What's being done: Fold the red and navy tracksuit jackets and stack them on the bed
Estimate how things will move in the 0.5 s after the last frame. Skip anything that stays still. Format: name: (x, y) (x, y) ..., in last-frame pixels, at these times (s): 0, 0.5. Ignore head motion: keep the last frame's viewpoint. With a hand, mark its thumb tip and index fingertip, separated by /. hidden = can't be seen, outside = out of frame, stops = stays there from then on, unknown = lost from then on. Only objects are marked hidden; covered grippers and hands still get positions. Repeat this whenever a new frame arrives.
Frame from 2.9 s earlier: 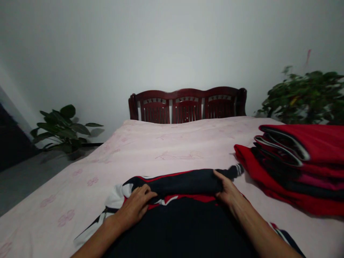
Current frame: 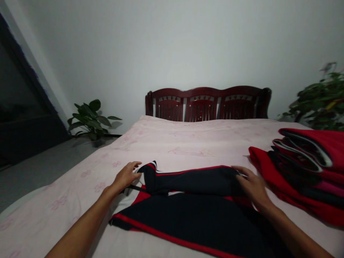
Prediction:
red and navy tracksuit jacket: (193, 208) (204, 206)
left hand: (140, 173)/(142, 165) (145, 173)/(148, 170)
right hand: (238, 177)/(234, 168) (157, 194)/(155, 183)

